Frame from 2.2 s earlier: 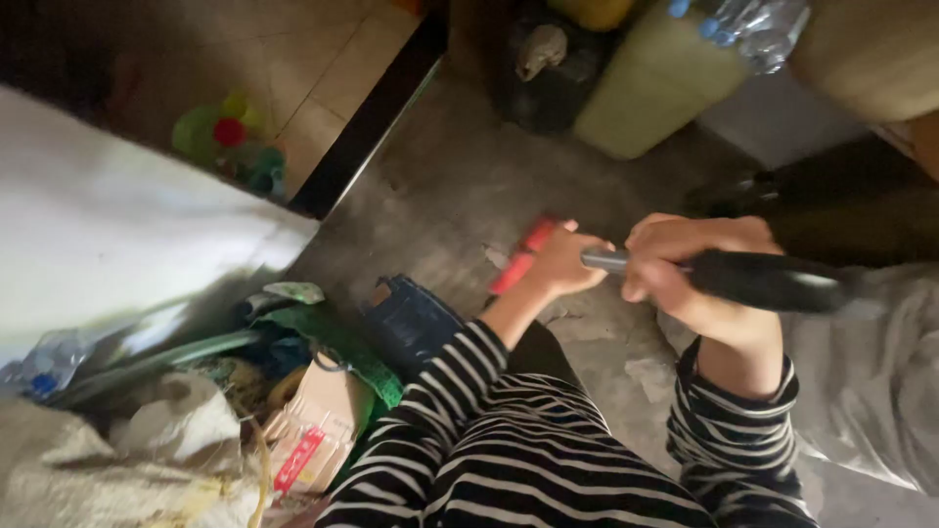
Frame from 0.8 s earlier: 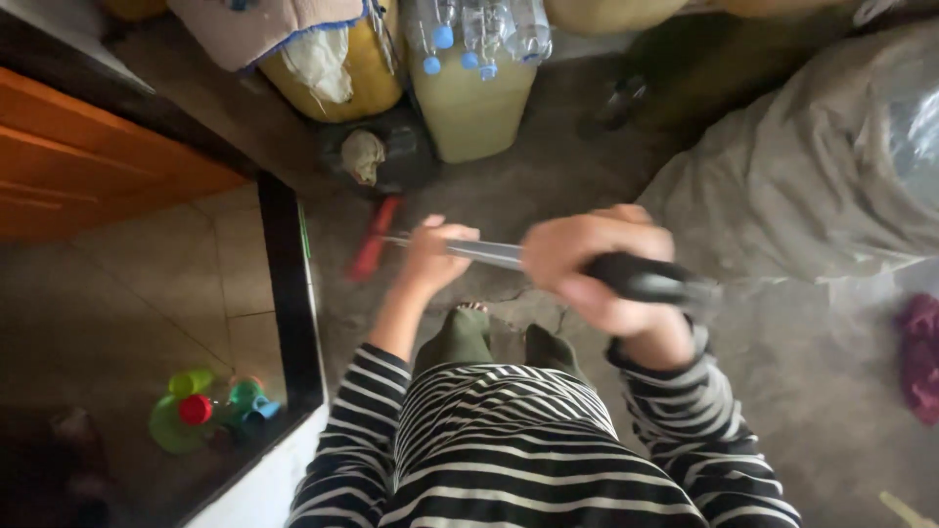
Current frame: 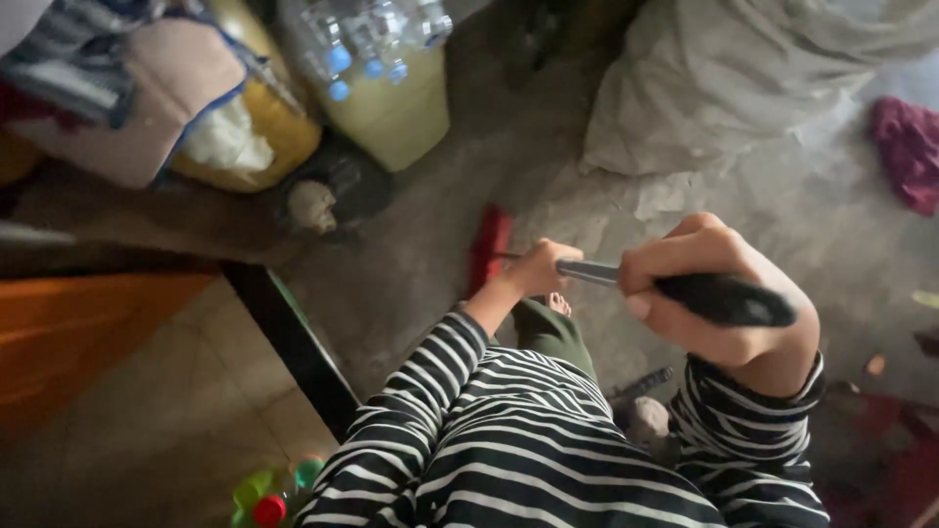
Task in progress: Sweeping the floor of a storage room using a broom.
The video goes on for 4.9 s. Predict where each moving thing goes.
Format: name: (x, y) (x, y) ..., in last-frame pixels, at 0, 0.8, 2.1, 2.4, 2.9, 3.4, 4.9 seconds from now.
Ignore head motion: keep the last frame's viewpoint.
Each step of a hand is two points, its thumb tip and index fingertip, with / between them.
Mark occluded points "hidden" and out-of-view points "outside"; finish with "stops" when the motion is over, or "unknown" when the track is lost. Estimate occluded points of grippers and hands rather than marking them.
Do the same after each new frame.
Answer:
red broom with grey handle: (569, 268) (748, 258) (759, 123) (876, 184) outside (838, 334) outside
left hand: (577, 277)/(572, 269) (695, 272)/(723, 270) (682, 166)/(705, 171) (770, 230)/(798, 241) (826, 321)/(832, 307) (715, 336)/(719, 343) outside
right hand: (642, 312)/(633, 299) (932, 291)/(938, 309) outside/(931, 120) outside outside outside outside

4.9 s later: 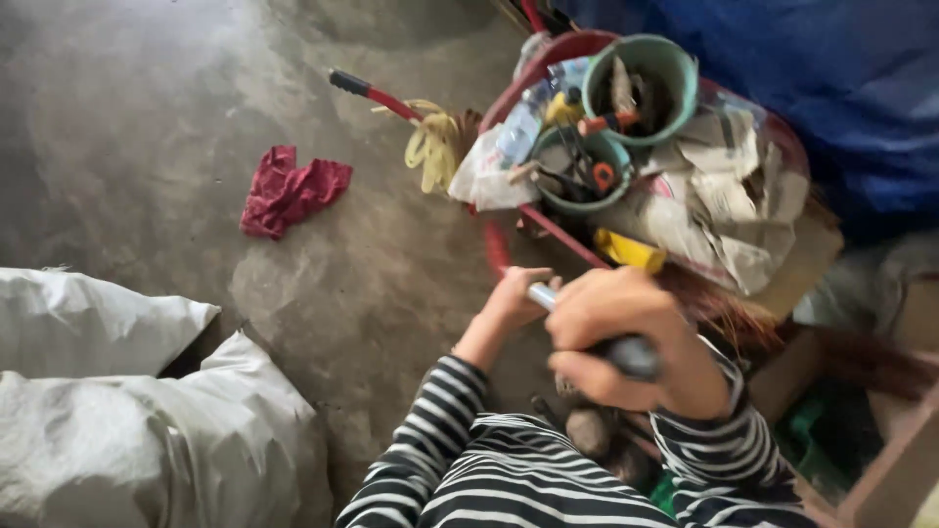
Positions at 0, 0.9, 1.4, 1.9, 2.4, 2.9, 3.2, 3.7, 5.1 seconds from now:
red broom with grey handle: (538, 292) (476, 224) (501, 228) (539, 230) (539, 251) (454, 235) (400, 233) (302, 341) outside
small orange packet: (489, 244) (489, 244) (489, 244) (489, 244) (485, 253) (359, 280) stops
left hand: (561, 286)/(551, 287) (486, 219)/(476, 225) (511, 225)/(501, 231) (550, 236)/(535, 243) (558, 254)/(553, 253) (470, 247)/(469, 241) (438, 240)/(435, 234) (363, 334)/(351, 335) (103, 107)/(85, 90)
right hand: (565, 360)/(577, 354) (525, 270)/(534, 262) (535, 304)/(538, 298) (698, 217)/(689, 230) (551, 268)/(559, 268) (584, 174)/(582, 192) (523, 89)/(527, 132) (137, 202)/(177, 207) outside

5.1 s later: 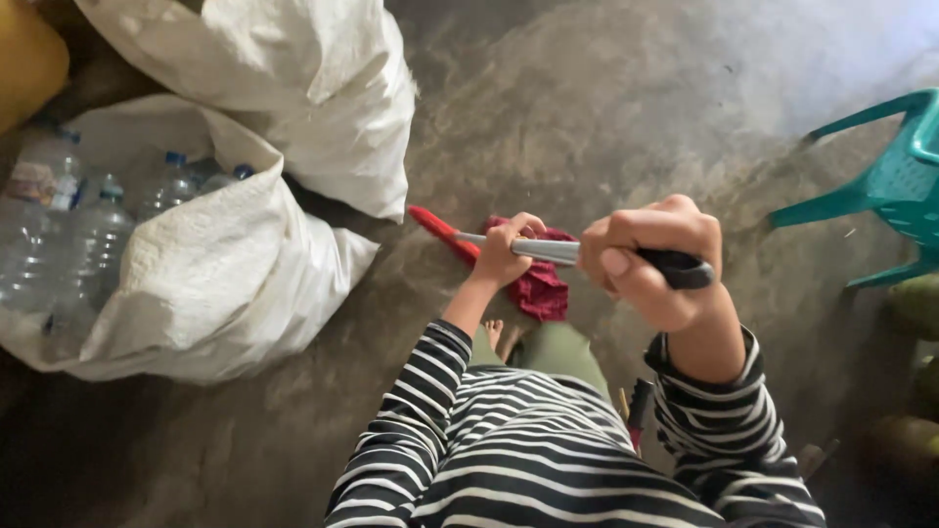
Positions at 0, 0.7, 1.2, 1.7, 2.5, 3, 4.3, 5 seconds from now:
red broom with grey handle: (522, 246) (451, 257) (540, 223) (589, 160) (735, 26) outside outside outside
left hand: (526, 245)/(540, 230) (477, 268)/(485, 251) (542, 228)/(553, 216) (580, 193)/(590, 167) (692, 75)/(700, 59) (609, 41)/(622, 12) outside outside
right hand: (611, 249)/(626, 274) (588, 130)/(585, 181) (620, 186)/(624, 199) (802, 29)/(796, 63) outside outside outside outside

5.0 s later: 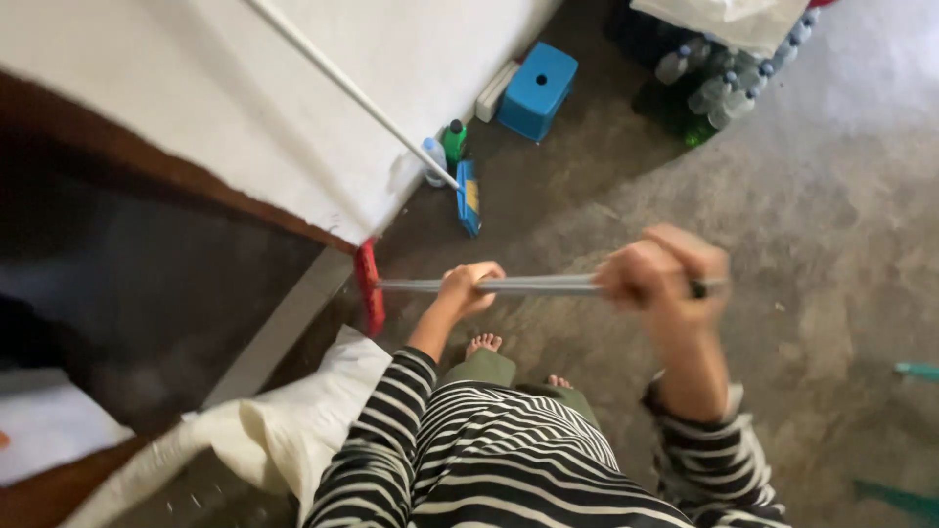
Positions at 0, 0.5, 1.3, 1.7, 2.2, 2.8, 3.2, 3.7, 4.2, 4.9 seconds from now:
red broom with grey handle: (491, 285) (647, 283) (757, 201) (915, 111) (845, 43) outside (923, 239) outside outside outside
small orange packet: (689, 353) (689, 353) (689, 353) (689, 353) (689, 353) (689, 353) (689, 353) (689, 353) (689, 353) outside
left hand: (496, 285)/(507, 276) (643, 306)/(661, 299) (706, 249)/(721, 242) (854, 166)/(851, 166) (747, 119)/(758, 118) outside (755, 303)/(752, 306) (836, 295)/(832, 294) outside outside
right hand: (642, 244)/(647, 278) (659, 296)/(666, 295) (920, 135)/(922, 159) outside outside outside outside outside outside outside

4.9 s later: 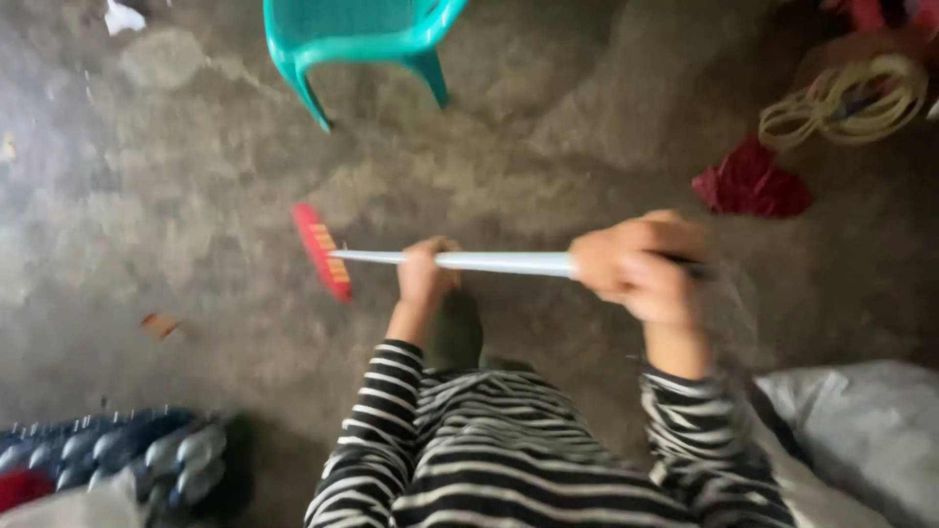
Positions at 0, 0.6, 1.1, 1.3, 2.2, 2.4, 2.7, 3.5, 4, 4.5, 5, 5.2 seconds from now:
red broom with grey handle: (452, 260) (448, 147) (444, 8) outside outside outside (321, 54) outside outside outside outside outside
small orange packet: (159, 324) (96, 294) (96, 294) (96, 294) (96, 294) (96, 294) (96, 294) hidden hidden hidden hidden hidden
left hand: (457, 258)/(455, 257) (467, 187)/(472, 179) (472, 82)/(464, 70) outside/(513, 6) (399, 20)/(392, 14) (385, 36)/(372, 35) (356, 113)/(354, 104) (647, 86)/(652, 82) (835, 7)/(820, 9) outside outside outside
right hand: (629, 272)/(641, 291) (531, 31)/(535, 52) outside outside outside outside outside outside outside outside outside outside

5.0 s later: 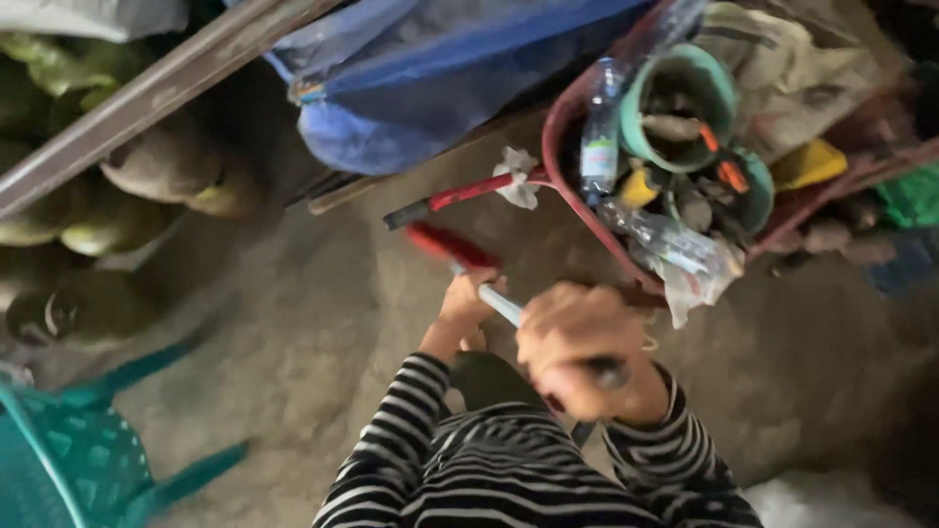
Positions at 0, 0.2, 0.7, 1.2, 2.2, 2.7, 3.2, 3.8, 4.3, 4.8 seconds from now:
red broom with grey handle: (491, 295) (469, 287) (420, 284) (302, 331) (359, 398) outside outside outside outside outside
left hand: (507, 286)/(492, 292) (483, 294)/(481, 289) (445, 268)/(438, 276) (337, 281)/(339, 297) (361, 392)/(358, 387) (474, 444)/(470, 441) (474, 526)/(467, 527) outside outside outside
right hand: (535, 384)/(542, 387) (600, 258)/(604, 282) (437, 331)/(441, 334) (399, 332)/(389, 336) unknown

